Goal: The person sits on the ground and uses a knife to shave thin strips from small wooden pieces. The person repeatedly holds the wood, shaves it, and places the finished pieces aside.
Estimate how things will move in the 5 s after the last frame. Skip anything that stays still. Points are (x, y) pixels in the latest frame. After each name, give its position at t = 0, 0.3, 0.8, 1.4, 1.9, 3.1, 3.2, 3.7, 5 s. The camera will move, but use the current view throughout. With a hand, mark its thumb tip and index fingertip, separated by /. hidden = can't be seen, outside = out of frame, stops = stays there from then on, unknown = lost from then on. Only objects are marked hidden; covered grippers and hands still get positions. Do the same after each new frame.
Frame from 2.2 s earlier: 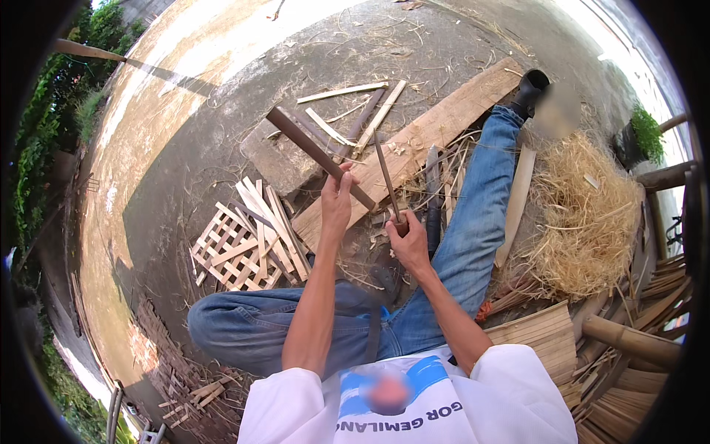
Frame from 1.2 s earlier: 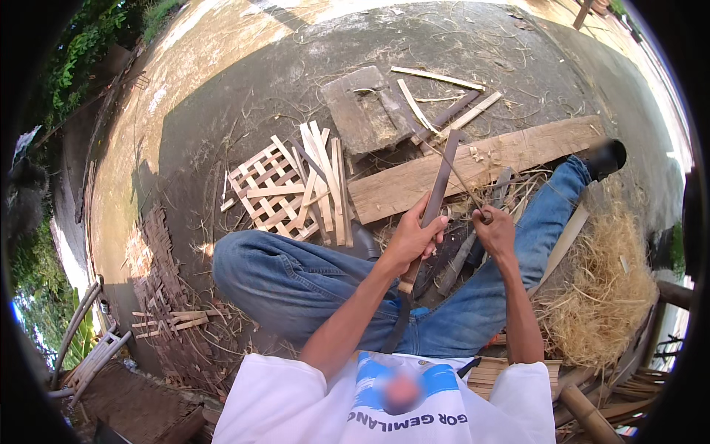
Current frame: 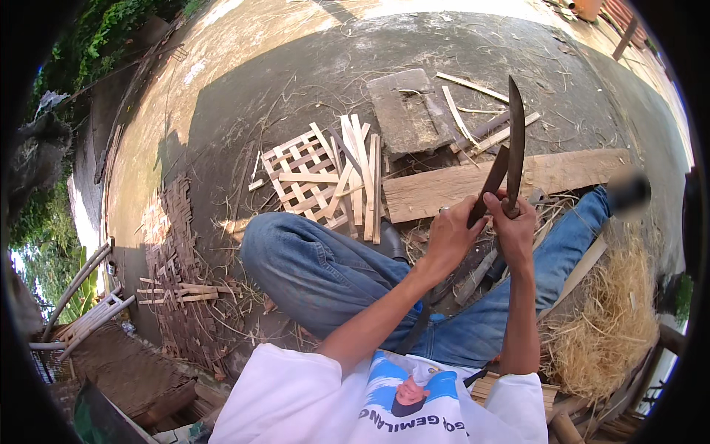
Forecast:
long knife with wooden handle: (516, 155) (535, 147) (450, 217) (440, 201) (419, 185) (432, 189) (424, 188) (457, 200) (440, 191)
flat bamboo strip: (487, 191) (456, 148) (425, 164) (434, 168) (434, 171) (436, 173) (435, 169) (444, 176) (455, 174)
left hand: (485, 224)/(477, 206) (465, 169)/(459, 155) (393, 134)/(394, 127) (404, 143)/(390, 123) (402, 148)/(390, 126) (404, 152)/(403, 133) (404, 152)/(405, 133) (414, 151)/(417, 135) (437, 154)/(440, 137)
right hand: (494, 196)/(495, 192) (493, 180)/(494, 176) (440, 234)/(440, 243) (431, 222)/(431, 229) (429, 223)/(430, 231) (435, 223)/(440, 232) (434, 224)/(439, 232) (453, 222)/(454, 233) (444, 218)/(441, 235)

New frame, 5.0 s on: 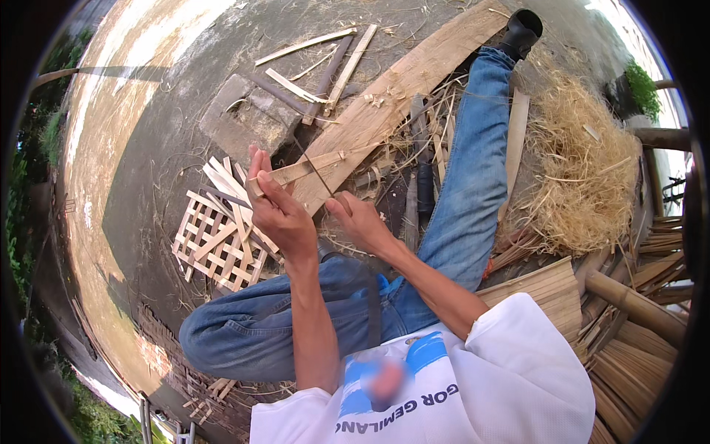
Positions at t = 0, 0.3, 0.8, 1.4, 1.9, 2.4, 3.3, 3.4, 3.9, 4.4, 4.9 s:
long knife with wooden handle: (319, 176) (347, 169) (331, 173) (313, 178) (347, 175) (366, 172) (263, 101) (311, 113) (265, 189) (296, 171) (277, 193)
flat bamboo strip: (297, 171) (299, 165) (288, 167) (280, 168) (284, 169) (273, 168) (271, 151) (273, 160) (278, 166) (270, 161) (272, 167)
left hand: (262, 171)/(260, 148) (260, 167)/(261, 143) (245, 171)/(249, 149) (229, 172)/(238, 152) (233, 169)/(241, 150) (203, 208)/(209, 188) (244, 141)/(239, 136) (234, 154)/(233, 153) (225, 169)/(238, 182) (217, 175)/(239, 189) (216, 174)/(238, 190)
right hand: (339, 199)/(351, 212) (352, 196)/(361, 213) (349, 203)/(362, 217) (326, 209)/(341, 219) (351, 198)/(361, 209) (360, 185)/(356, 205) (296, 156)/(318, 129) (313, 164)/(336, 156) (299, 220)/(310, 221) (312, 210)/(326, 214) (309, 220)/(322, 221)

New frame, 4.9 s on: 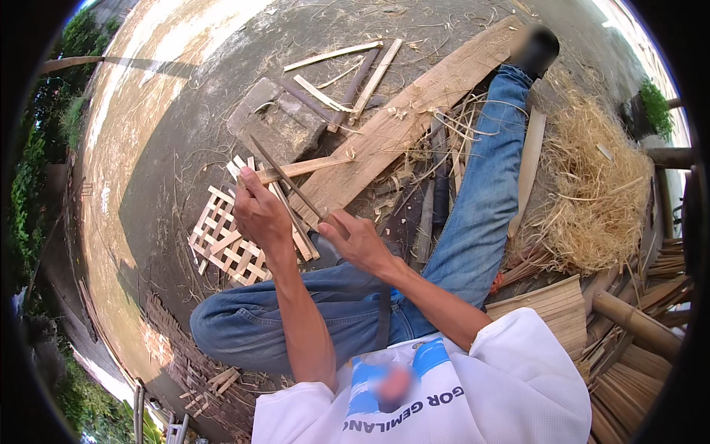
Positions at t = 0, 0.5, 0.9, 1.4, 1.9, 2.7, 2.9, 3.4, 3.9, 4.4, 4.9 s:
long knife with wooden handle: (300, 194) (334, 184) (339, 186) (299, 195) (328, 185) (304, 193) (325, 189) (365, 181) (319, 192) (358, 181) (365, 187)
left hand: (244, 170)/(263, 187) (241, 169)/(262, 187) (244, 166)/(264, 183) (242, 171)/(264, 185) (241, 171)/(264, 187) (240, 171)/(260, 174) (239, 172)/(257, 172) (240, 170)/(259, 171) (239, 172)/(259, 172) (242, 169)/(260, 170) (234, 174)/(248, 170)
right hand: (328, 222)/(340, 225) (346, 215)/(358, 218) (358, 211)/(370, 219) (329, 225)/(340, 226) (346, 217)/(357, 224) (333, 219)/(345, 227) (336, 216)/(347, 223) (361, 206)/(372, 216) (349, 214)/(362, 224) (363, 211)/(374, 221) (370, 208)/(376, 222)

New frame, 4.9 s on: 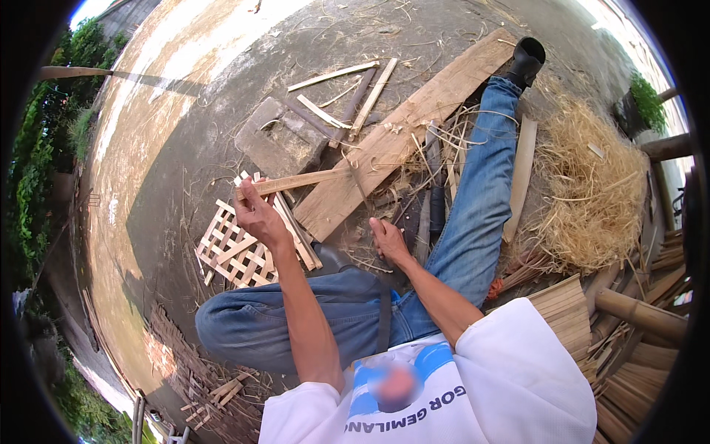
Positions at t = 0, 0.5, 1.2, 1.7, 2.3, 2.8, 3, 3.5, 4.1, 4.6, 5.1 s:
long knife with wooden handle: (365, 200) (363, 197) (328, 203) (364, 190) (356, 176) (379, 144) (372, 164) (368, 193) (367, 198) (357, 233) (385, 154)
flat bamboo strip: (295, 181) (295, 177) (295, 179) (302, 161) (352, 169) (361, 210) (354, 213) (357, 224) (357, 235) (355, 221) (355, 243)
left hand: (243, 184)/(255, 181) (248, 181)/(262, 178) (251, 181)/(264, 177) (327, 160)/(329, 156) (364, 191)/(370, 193) (369, 224)/(378, 224) (363, 231)/(374, 232) (364, 244)/(378, 245) (364, 255)/(375, 257) (364, 247)/(371, 246) (369, 268)/(377, 261)
right hand: (370, 220)/(377, 234) (357, 216)/(369, 227) (352, 225)/(369, 234) (366, 218)/(379, 227) (385, 182)/(396, 183) (405, 161)/(414, 161) (397, 172)/(405, 169) (403, 186)/(413, 186) (410, 189)/(414, 186) (395, 227)/(398, 222) (417, 173)/(421, 170)

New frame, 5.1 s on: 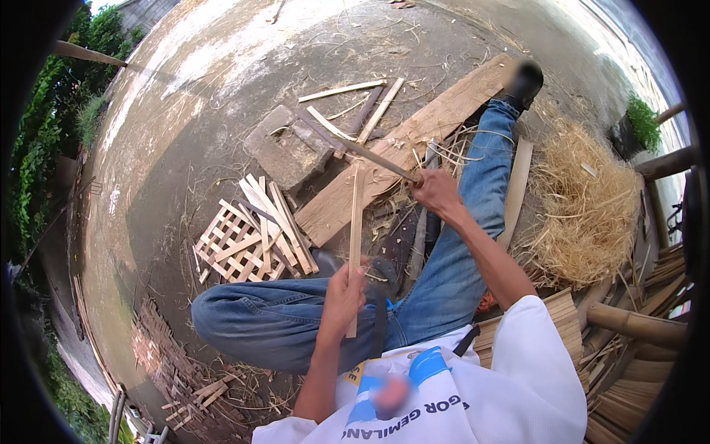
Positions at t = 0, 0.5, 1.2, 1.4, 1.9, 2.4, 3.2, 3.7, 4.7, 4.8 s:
long knife with wooden handle: (388, 165) (387, 203) (397, 144) (395, 120) (360, 160) (356, 163) (354, 163) (358, 160) (357, 160) (363, 163)
flat bamboo strip: (355, 244) (331, 215) (370, 190) (361, 165) (337, 156) (340, 158) (344, 159) (349, 158) (349, 172) (355, 175)
left hand: (367, 268)/(374, 264) (328, 205)/(335, 211) (396, 198)/(393, 173) (366, 168)/(362, 156) (345, 166)/(342, 153) (358, 172)/(352, 167) (361, 175)/(358, 162) (366, 177)/(362, 157) (352, 34)/outside (365, 65)/(353, 41)
right hand: (417, 185)/(421, 183) (387, 224)/(384, 240) (407, 183)/(415, 185) (390, 167)/(395, 159) (369, 184)/(357, 185) (373, 179)/(356, 193) (369, 185)/(358, 167) (373, 183)/(367, 163) (367, 172)/(363, 159) (375, 177)/(369, 166)

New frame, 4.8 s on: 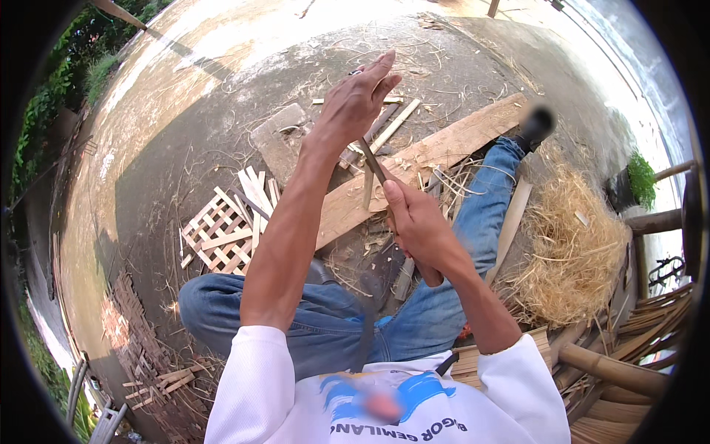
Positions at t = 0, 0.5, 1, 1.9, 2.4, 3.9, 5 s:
long knife with wooden handle: (378, 173) (387, 176) (389, 171) (374, 201) (382, 212) (377, 162) (415, 152)
flat bamboo strip: (368, 183) (373, 175) (382, 157) (377, 156) (384, 142) (369, 164) (341, 173)
thin split bamboo sliver: hidden hidden hidden hidden hidden (398, 157) (436, 177)
left hand: (402, 78)/(393, 51) (413, 99)/(407, 76) (363, 105)/(377, 119) (368, 120)/(368, 136) (413, 132)/(406, 124) (406, 162)/(401, 141) (305, 136)/(336, 146)
right hand: (390, 190)/(382, 176) (391, 190)/(385, 178) (388, 167)/(388, 185) (376, 204)/(381, 218) (382, 230)/(395, 224) (378, 199)/(385, 213) (399, 185)/(403, 188)

